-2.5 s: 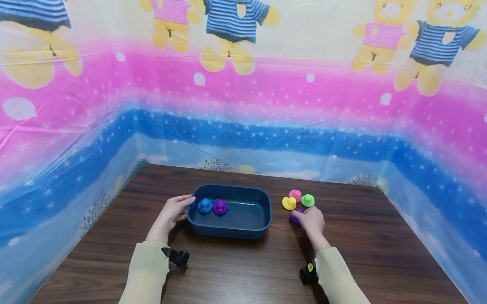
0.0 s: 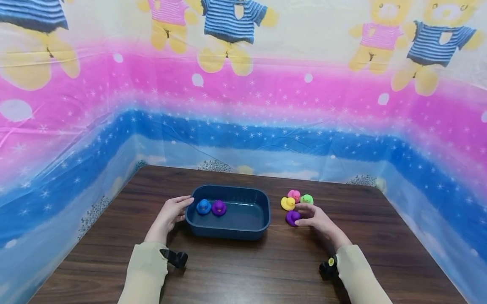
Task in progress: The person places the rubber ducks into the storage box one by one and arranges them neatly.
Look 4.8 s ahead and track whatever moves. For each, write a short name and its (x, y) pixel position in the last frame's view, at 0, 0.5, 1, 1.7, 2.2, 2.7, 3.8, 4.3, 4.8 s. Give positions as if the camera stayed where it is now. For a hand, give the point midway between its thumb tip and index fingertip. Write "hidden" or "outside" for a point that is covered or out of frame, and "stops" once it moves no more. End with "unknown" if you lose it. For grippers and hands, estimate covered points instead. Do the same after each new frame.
purple rubber duck: (293, 219) (293, 218) (293, 218) (296, 216) (302, 206) (294, 196) (245, 187) (238, 199) (236, 205)
right hand: (288, 210) (288, 213) (287, 213) (289, 211) (295, 202) (286, 193) (239, 185) (232, 197) (228, 204)

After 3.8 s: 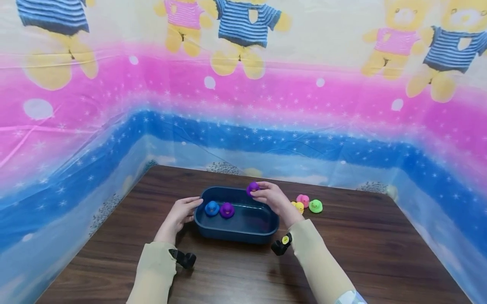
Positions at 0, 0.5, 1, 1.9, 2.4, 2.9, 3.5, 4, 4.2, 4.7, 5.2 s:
purple rubber duck: (253, 190) (247, 202) (244, 208) (244, 212) stops
right hand: (248, 187) (240, 199) (236, 206) (240, 207) (252, 196) (273, 187) (298, 178) (310, 183) (311, 188) (310, 198) (308, 201)

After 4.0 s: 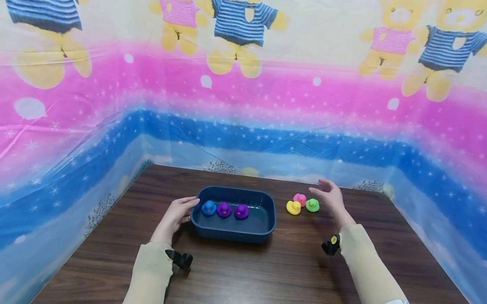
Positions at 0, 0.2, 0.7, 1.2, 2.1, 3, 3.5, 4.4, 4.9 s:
green rubber duck: (312, 205) (312, 205) (312, 205) (312, 205) (313, 205) (319, 198) (304, 180) (238, 176) (216, 197)
right hand: (307, 182) (308, 187) (307, 197) (305, 201) (304, 201) (310, 194) (296, 177) (234, 173) (212, 193)

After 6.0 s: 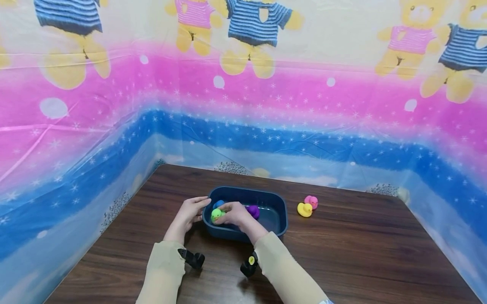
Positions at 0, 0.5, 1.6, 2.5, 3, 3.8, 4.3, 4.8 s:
right hand: (213, 212) (211, 215) (212, 217) (233, 192) (270, 164) (303, 169) (306, 181) (306, 191)

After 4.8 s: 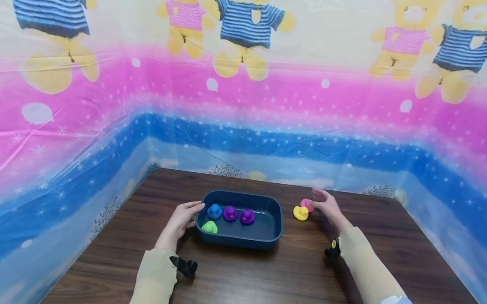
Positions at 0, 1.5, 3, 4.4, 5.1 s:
pink rubber duck: (307, 205) (308, 204) (315, 195) (244, 195) (232, 213)
right hand: (303, 193) (300, 201) (307, 191) (238, 191) (227, 208)

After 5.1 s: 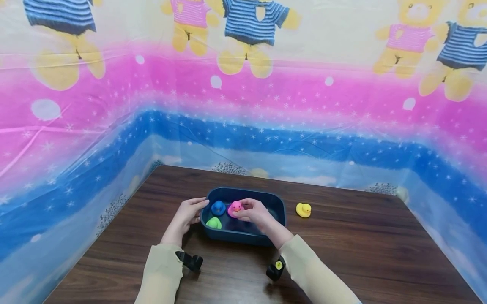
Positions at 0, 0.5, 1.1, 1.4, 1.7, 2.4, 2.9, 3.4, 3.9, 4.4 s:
pink rubber duck: (236, 209) (233, 218) (231, 221) (230, 223) stops
right hand: (231, 205) (228, 214) (226, 218) (226, 221) (227, 221) (229, 222) (244, 206) (273, 182) (297, 182) (301, 192)

